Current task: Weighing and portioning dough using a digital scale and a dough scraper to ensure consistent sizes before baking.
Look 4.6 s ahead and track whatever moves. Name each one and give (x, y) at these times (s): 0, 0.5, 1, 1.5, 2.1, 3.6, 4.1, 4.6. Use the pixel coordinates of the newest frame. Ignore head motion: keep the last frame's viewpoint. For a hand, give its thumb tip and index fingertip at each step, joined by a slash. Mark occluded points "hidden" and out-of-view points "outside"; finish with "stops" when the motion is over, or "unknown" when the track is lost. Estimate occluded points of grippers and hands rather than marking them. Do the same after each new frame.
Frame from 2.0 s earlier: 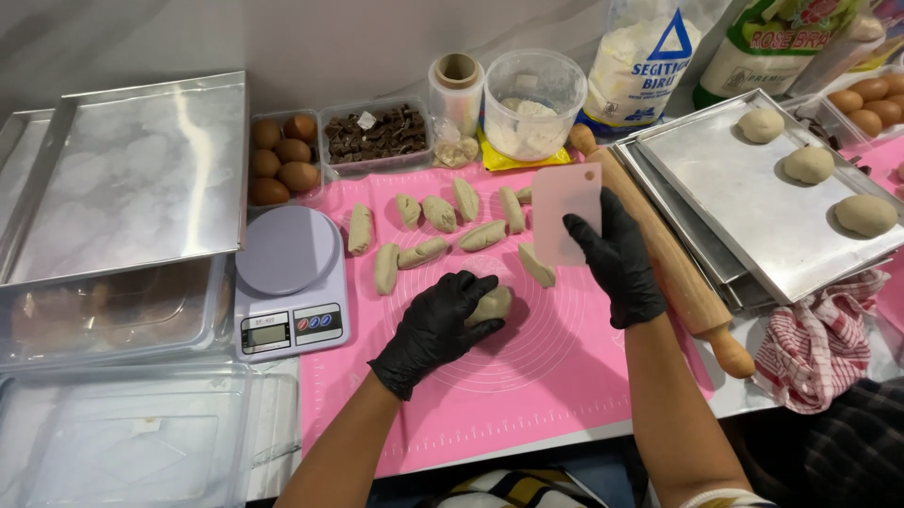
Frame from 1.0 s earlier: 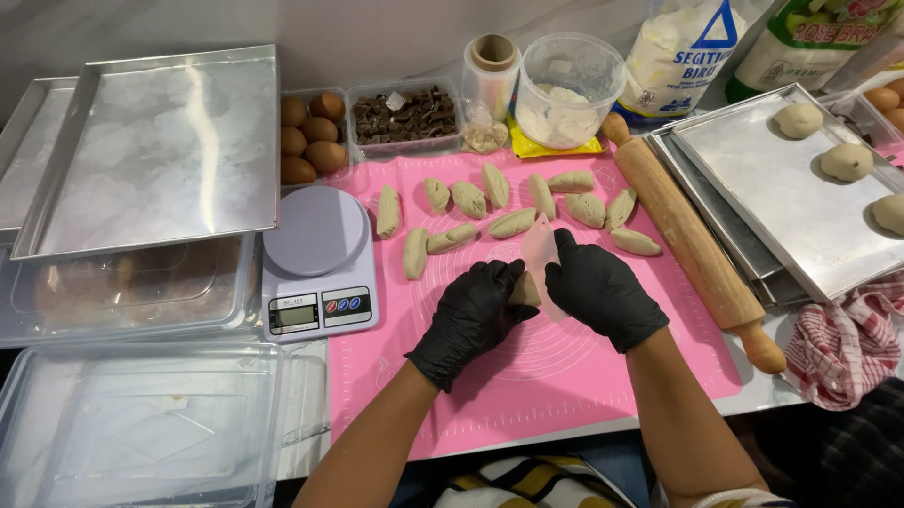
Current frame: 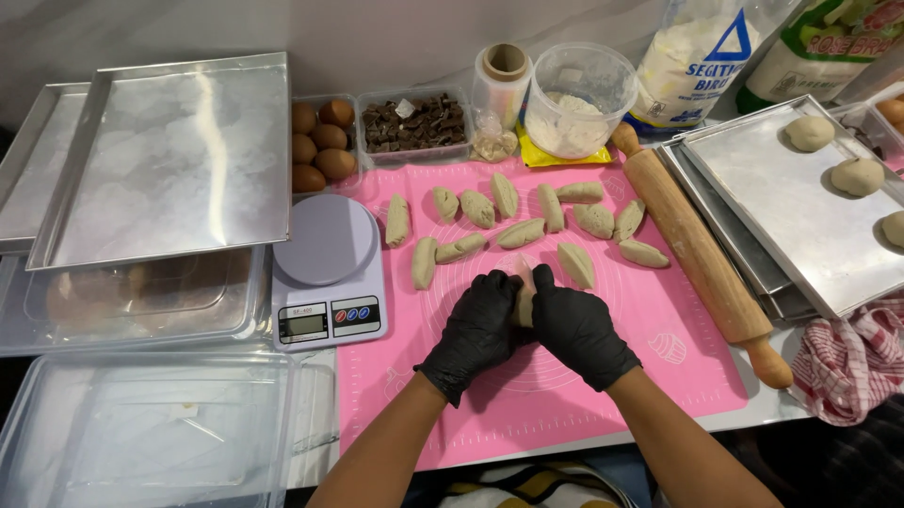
pink plastic dough scraper: (525, 282) (543, 254) (672, 196) (691, 196) (604, 233) (791, 209) (762, 176) (749, 197)
large dough lump: (516, 306) (518, 309) (515, 325) (515, 325) (515, 325) hidden (526, 318) (524, 306)
small dough piece: (575, 264) (575, 264) (575, 264) (575, 264) hidden (626, 276) stops
small dough piece: hidden (552, 311) (552, 311) (559, 303) (555, 275) hidden (553, 265) (553, 265)
left hand: (528, 346)/(519, 284) (532, 344)/(517, 298) (531, 305)/(530, 281) (567, 312)/(566, 293) (567, 292)/(557, 272) (625, 278)/(629, 249) (554, 366)/(546, 291) (550, 331)/(535, 273)
right hand: (528, 322)/(547, 266) (545, 267)/(563, 226) (662, 179)/(700, 167) (686, 180)/(724, 174) (613, 234)/(612, 211) (800, 198)/(785, 192) (763, 188)/(739, 192) (711, 211)/(790, 223)

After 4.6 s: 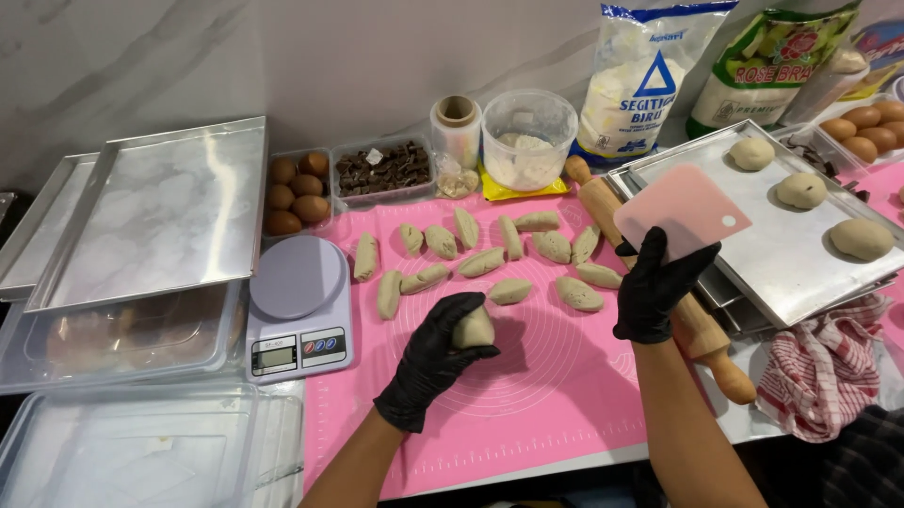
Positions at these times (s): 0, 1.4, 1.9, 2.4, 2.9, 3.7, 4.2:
pink plastic dough scraper: (681, 214) (809, 238) (731, 214) (566, 243) (512, 278) (629, 231) (503, 310)
left hand: (498, 351)/(479, 295) (498, 357)/(483, 298) (494, 348)/(483, 303) (490, 351)/(474, 302) stops
right hand: (651, 230)/(719, 236) (797, 245)/(854, 265) (706, 217)/(759, 212) (568, 247)/(591, 212) (516, 263)/(528, 253) (635, 243)/(668, 222) (506, 327)/(520, 271)

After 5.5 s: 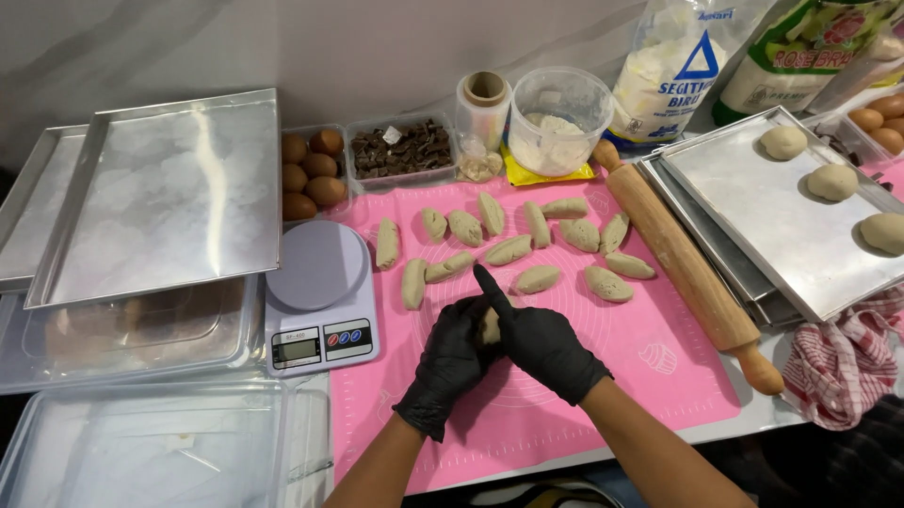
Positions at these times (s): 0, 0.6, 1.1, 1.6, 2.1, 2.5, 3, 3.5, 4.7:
pink plastic dough scraper: hidden (550, 298) (661, 242) (715, 238) (723, 243) (731, 243) (731, 244) (735, 243) (725, 244)
large dough lump: (487, 326) (465, 305) (456, 313) stops
small dough piece: (535, 278) (535, 278) (535, 278) (535, 278) (545, 277) (552, 279) (538, 245) (523, 208) (519, 199)
small dough piece: hidden hidden (536, 317) (558, 317) (575, 320) (575, 320) (575, 320) (576, 288) (536, 278)
left hand: (515, 345)/(497, 297) (486, 323)/(468, 273) (515, 338)/(536, 316) (561, 330)/(556, 317) (544, 292)/(541, 270) (550, 291)/(546, 270) (544, 210)/(524, 185) (588, 304)/(578, 281) (520, 206)/(502, 186)
right hand: (498, 348)/(492, 292) (549, 305)/(556, 247) (663, 238)/(736, 206) (720, 240)/(796, 224) (727, 244)/(797, 227) (732, 247)/(802, 233) (736, 246)/(807, 229) (743, 247)/(813, 230) (729, 245)/(798, 226)

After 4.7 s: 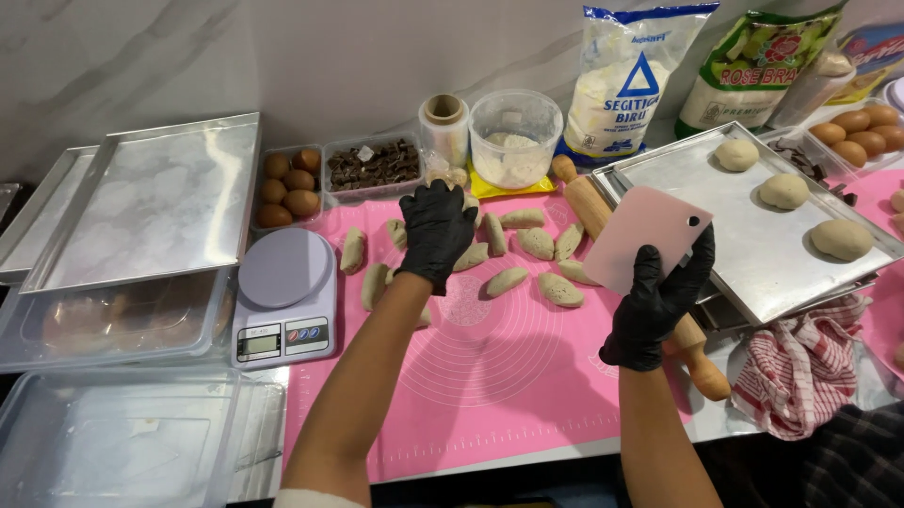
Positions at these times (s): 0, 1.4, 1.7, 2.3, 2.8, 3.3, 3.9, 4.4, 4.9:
pink plastic dough scraper: (646, 241) (511, 293) (513, 288) (521, 280) (524, 280) (523, 280) (521, 280) (519, 282) (511, 282)
large dough lump: (420, 316) (428, 309) (423, 310) (413, 312) (426, 312) (443, 298) (443, 301) (453, 305) (461, 317)
left hand: (475, 213)/(459, 195) (451, 324)/(445, 276) (444, 332)/(456, 296) (464, 344)/(453, 298) (449, 336)/(431, 273) (456, 320)/(446, 282) (453, 322)/(440, 288) (468, 321)/(465, 282) (474, 326)/(477, 297)
right hand: (650, 242)/(709, 222) (517, 299)/(513, 252) (522, 296)/(520, 245) (526, 289)/(533, 237) (533, 286)/(538, 238) (533, 288)/(536, 238) (530, 288)/(536, 238) (528, 287)/(536, 239) (520, 287)/(525, 237)

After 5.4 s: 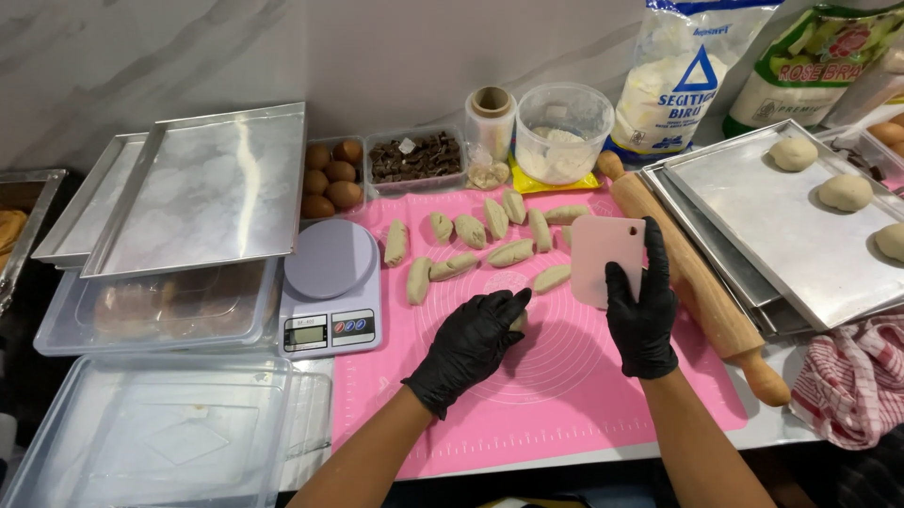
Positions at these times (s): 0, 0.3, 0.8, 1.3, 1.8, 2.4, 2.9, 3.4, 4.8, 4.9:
pink plastic dough scraper: (607, 261) (579, 266) (528, 277) (514, 281) (495, 291) (504, 297) (598, 236) (653, 230) (615, 242) (626, 238)
large dough lump: (516, 320) (509, 312) (508, 309) (503, 313) (497, 318) (490, 320) (472, 308) (454, 296) stops
small dough piece: hidden hidden hidden hidden hidden hidden (514, 313) (519, 322) (420, 207) (420, 201)
left hand: (522, 330)/(528, 296) (511, 331)/(511, 281) (516, 329)/(501, 287) (514, 332)/(490, 290) (510, 329)/(497, 305) (506, 337)/(492, 295) (476, 315)/(483, 270) (513, 320)/(522, 297) (433, 209)/(419, 202) (430, 206)/(416, 200)
right hand: (609, 265)/(652, 228) (576, 271)/(604, 229) (536, 294)/(542, 247) (540, 318)/(519, 264) (527, 325)/(501, 281) (517, 338)/(509, 279) (604, 234)/(637, 194) (648, 226)/(723, 209) (622, 245)/(661, 196) (630, 243)/(671, 195)

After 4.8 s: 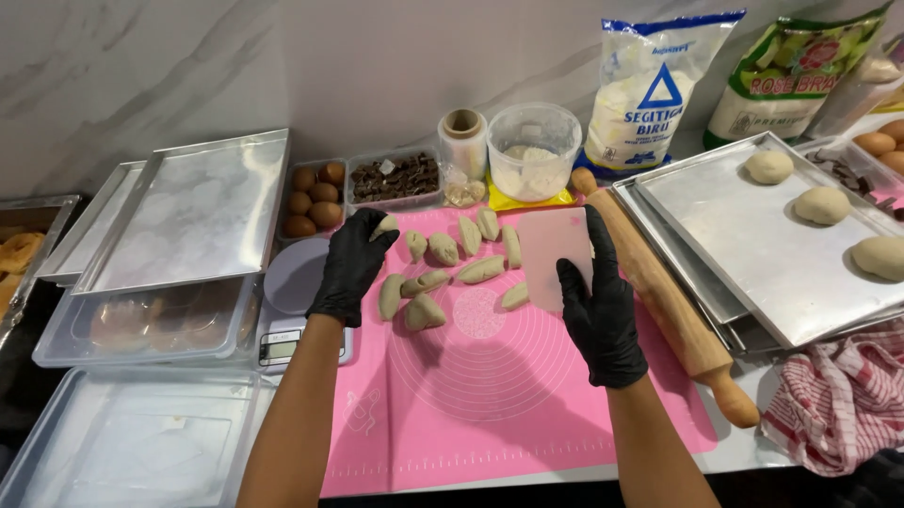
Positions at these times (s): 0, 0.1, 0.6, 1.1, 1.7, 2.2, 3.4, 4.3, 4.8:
pink plastic dough scraper: (555, 258) (565, 255) (589, 250) (587, 250) (581, 249) (574, 249) (476, 310) (464, 309) hidden
large dough lump: (424, 312) (424, 312) (424, 312) (424, 312) (451, 304) (480, 331) (481, 335) (460, 334) (462, 350)
left hand: (398, 228)/(387, 221) (399, 224)/(388, 219) (404, 220)/(393, 210) (428, 263)/(412, 244) (458, 318)/(451, 275) (491, 347)/(489, 306) (490, 358)/(477, 319) (466, 357)/(457, 330) (467, 352)/(460, 338)
right hand: (563, 262)/(596, 213) (570, 260)/(605, 212) (596, 252)/(641, 207) (594, 251)/(642, 210) (589, 245)/(633, 203) (579, 252)/(620, 213) (493, 345)/(486, 279) (485, 336)/(478, 299) (477, 337)/(470, 305)

